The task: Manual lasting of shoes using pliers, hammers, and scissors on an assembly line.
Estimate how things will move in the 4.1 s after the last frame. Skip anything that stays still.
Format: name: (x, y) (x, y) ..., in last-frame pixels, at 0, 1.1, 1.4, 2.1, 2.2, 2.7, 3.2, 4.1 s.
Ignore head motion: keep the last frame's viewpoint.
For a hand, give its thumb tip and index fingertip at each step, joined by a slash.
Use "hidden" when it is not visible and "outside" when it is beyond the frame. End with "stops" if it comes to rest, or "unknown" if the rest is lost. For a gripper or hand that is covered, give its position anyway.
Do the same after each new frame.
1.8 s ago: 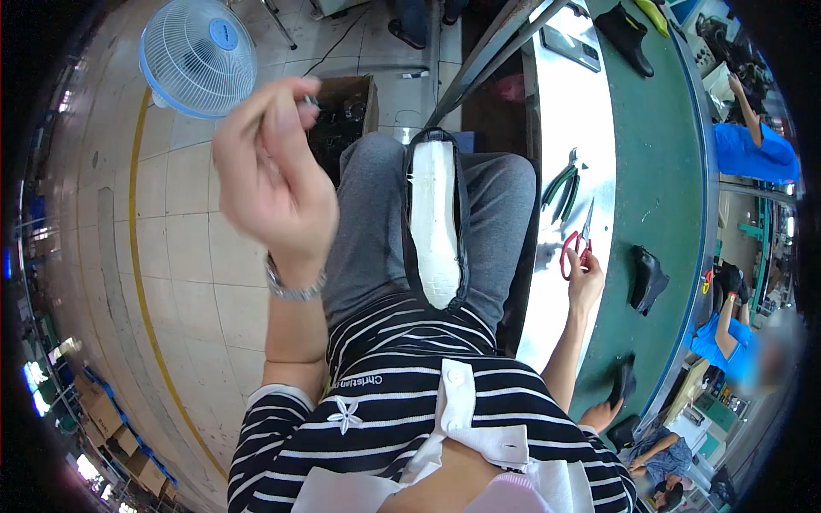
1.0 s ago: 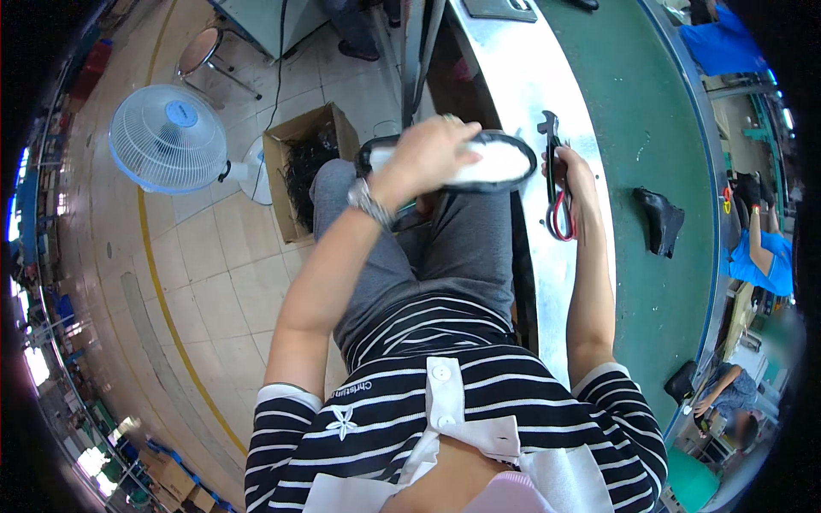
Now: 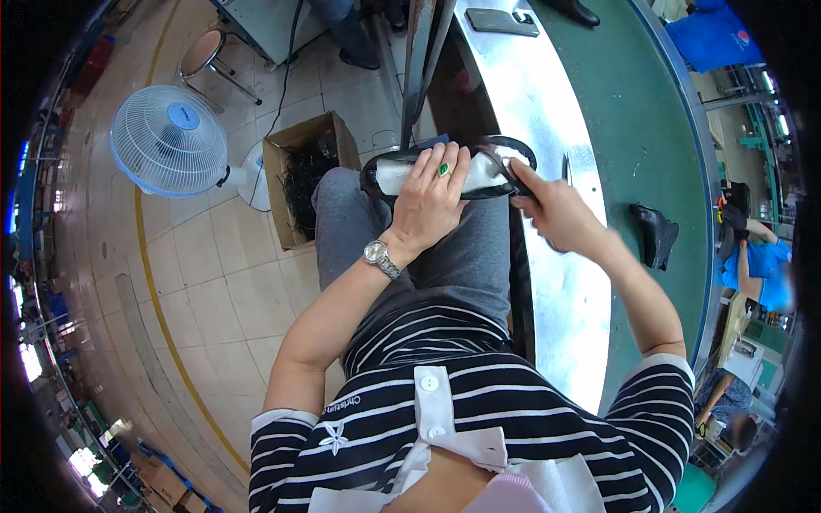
black ankle boot with white insole: (446, 171) (441, 167) (443, 166) (445, 163) (448, 160) (442, 159) (444, 171) (425, 230)
green-handled lasting pliers: (518, 182) (512, 158) (501, 158) (485, 137) (470, 155) (449, 157) (483, 121) (408, 250)
left hand: (461, 198)/(467, 149) (463, 178)/(465, 146) (463, 179)/(462, 154) (418, 176)/(420, 138) (422, 177)/(426, 140) (416, 192)/(388, 130) (412, 204)/(389, 123) (392, 261)/(380, 264)
right hand: (523, 199)/(513, 161) (511, 168)/(515, 126) (507, 174)/(504, 127) (486, 170)/(490, 111) (480, 181)/(472, 130) (451, 183)/(447, 130) (484, 143)/(481, 109) (437, 270)/(394, 234)

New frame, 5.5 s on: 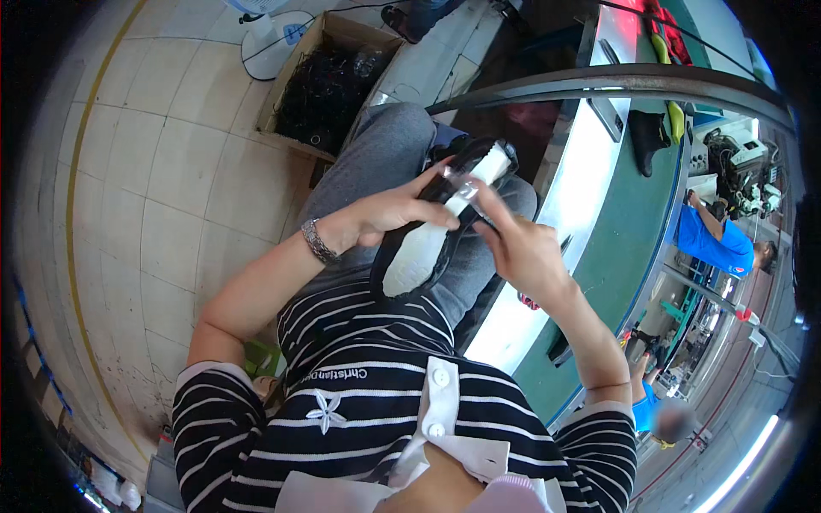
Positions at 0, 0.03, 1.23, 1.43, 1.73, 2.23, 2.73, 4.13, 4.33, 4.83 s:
black ankle boot with white insole: (443, 221) (442, 220) (442, 218) (443, 216) (440, 212) (435, 205) (433, 217) (413, 242) (409, 242) (408, 209)
green-handled lasting pliers: (478, 208) (477, 204) (443, 248) (446, 242) (425, 266) (425, 280) (535, 324) (475, 320) (478, 324) (509, 272)
left hand: (454, 217)/(444, 169) (454, 220)/(445, 169) (405, 245)/(417, 195) (416, 248)/(410, 193) (417, 290)/(411, 224) (418, 303)/(421, 281) (445, 313)/(443, 283) (473, 246)/(460, 193) (482, 245)/(457, 191) (437, 184)/(435, 173)
right hand: (485, 223)/(483, 167) (480, 226)/(476, 171) (463, 282)/(445, 226) (453, 267)/(443, 213) (448, 288)/(421, 240) (442, 299)/(409, 260) (509, 329)/(537, 297) (471, 304)/(450, 332) (465, 311)/(465, 344) (505, 249)/(495, 272)

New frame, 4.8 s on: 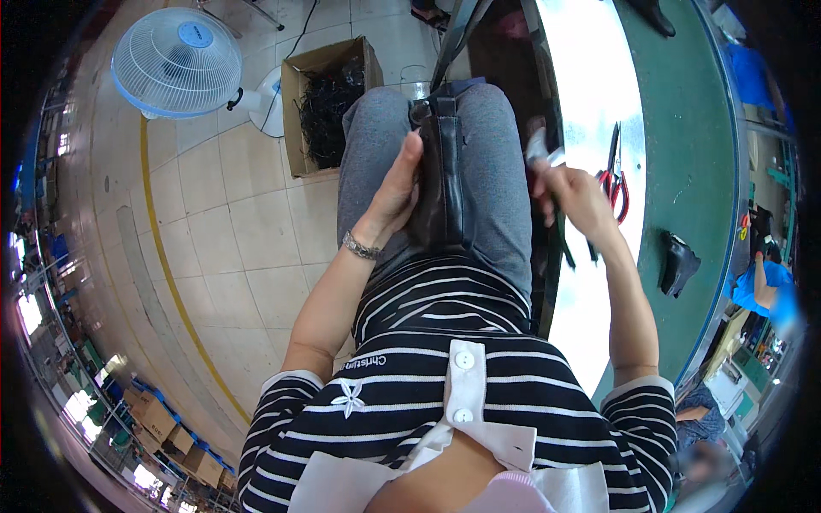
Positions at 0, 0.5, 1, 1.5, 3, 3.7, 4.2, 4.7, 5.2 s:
black ankle boot with white insole: (441, 173) (448, 153) (667, 170) (694, 191) stops
black ankle boot with banded white insole: (653, 14) (653, 14) (653, 14) (653, 14) (562, 174) (433, 148) (474, 167) (486, 187) (468, 166)
green-handled lasting pliers: (554, 192) (599, 167) stops
left hand: (411, 141)/(430, 129) (425, 105)/(483, 126) (432, 85)/(386, 51) (384, 116)/(350, 94) (489, 231)/(494, 157) (446, 234)/(409, 140) (462, 239)/(460, 156) (502, 194)/(474, 139) (464, 138)/(456, 113)
right hand: (538, 168)/(544, 199) (517, 230)/(535, 159) (667, 190)/(684, 193) (640, 34)/(644, 31) (701, 132)/(688, 156) (584, 141)/(602, 126) (517, 199)/(504, 164) (525, 220)/(525, 202) (523, 167)/(518, 142)

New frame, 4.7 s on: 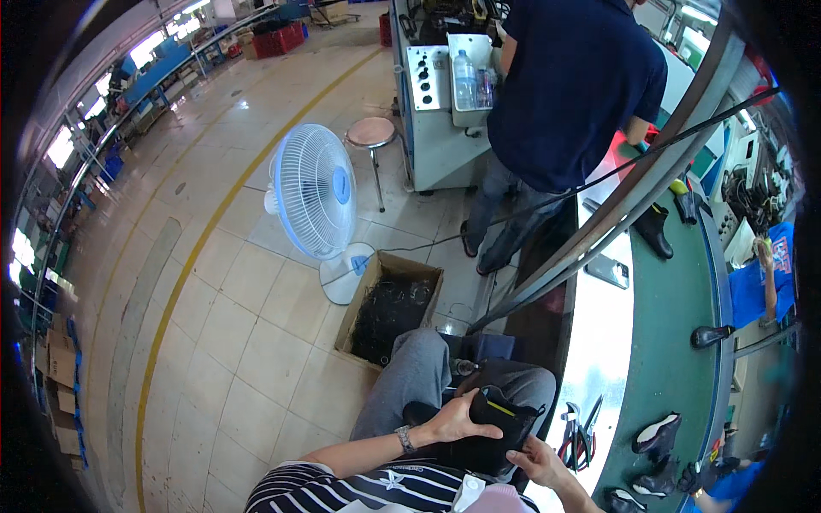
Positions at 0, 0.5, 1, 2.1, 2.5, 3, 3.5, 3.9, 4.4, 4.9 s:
black ankle boot with banded white insole: (485, 427) (480, 409) (435, 404) (469, 414) (467, 417) (468, 414) (467, 417) (468, 414) (467, 412) (465, 407)
green-handled lasting pliers: (571, 433) (571, 433) (571, 423) (508, 390) (504, 390) (510, 391) (508, 391) (534, 351) (501, 368) (548, 371)
left hand: (499, 435)/(492, 394) (490, 396)/(489, 375) (444, 386)/(470, 400) (485, 353)/(490, 341) (484, 355)/(491, 343) (483, 354)/(491, 341) (485, 354)/(490, 344) (485, 350)/(487, 340) (483, 354)/(486, 340) (475, 368)/(477, 339)
right hand: (507, 455)/(511, 443) (519, 422)/(522, 404) (571, 424)/(583, 407) (504, 389)/(514, 361) (498, 403)/(516, 367) (503, 396)/(512, 362) (502, 401)/(516, 365) (515, 387)/(525, 329) (505, 385)/(511, 339) (533, 389)/(559, 355)

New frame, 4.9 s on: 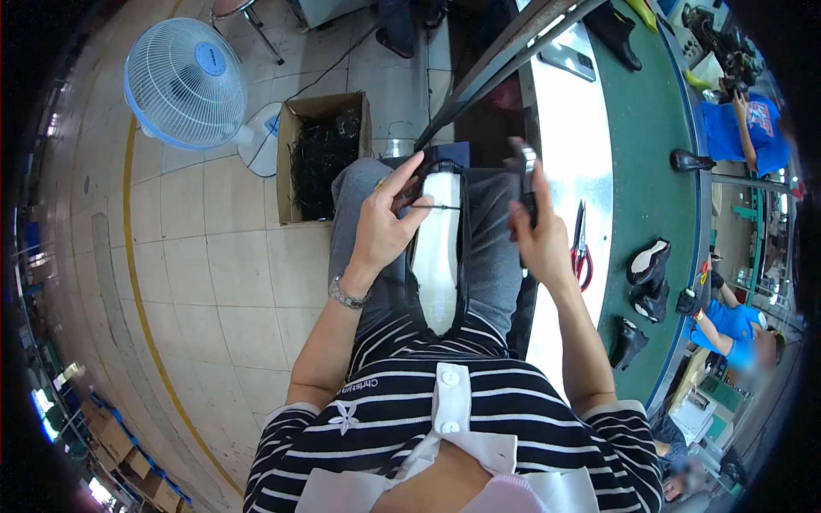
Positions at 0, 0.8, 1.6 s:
green-handled lasting pliers: (527, 186) (556, 207) (556, 207)
red-handled scissors: (580, 251) (572, 273) (491, 295)
left hand: (433, 200)/(425, 162) (416, 198)/(413, 163) (439, 209)/(429, 178)
right hand: (514, 210)/(536, 164) (565, 286)/(563, 280) (473, 306)/(475, 324)

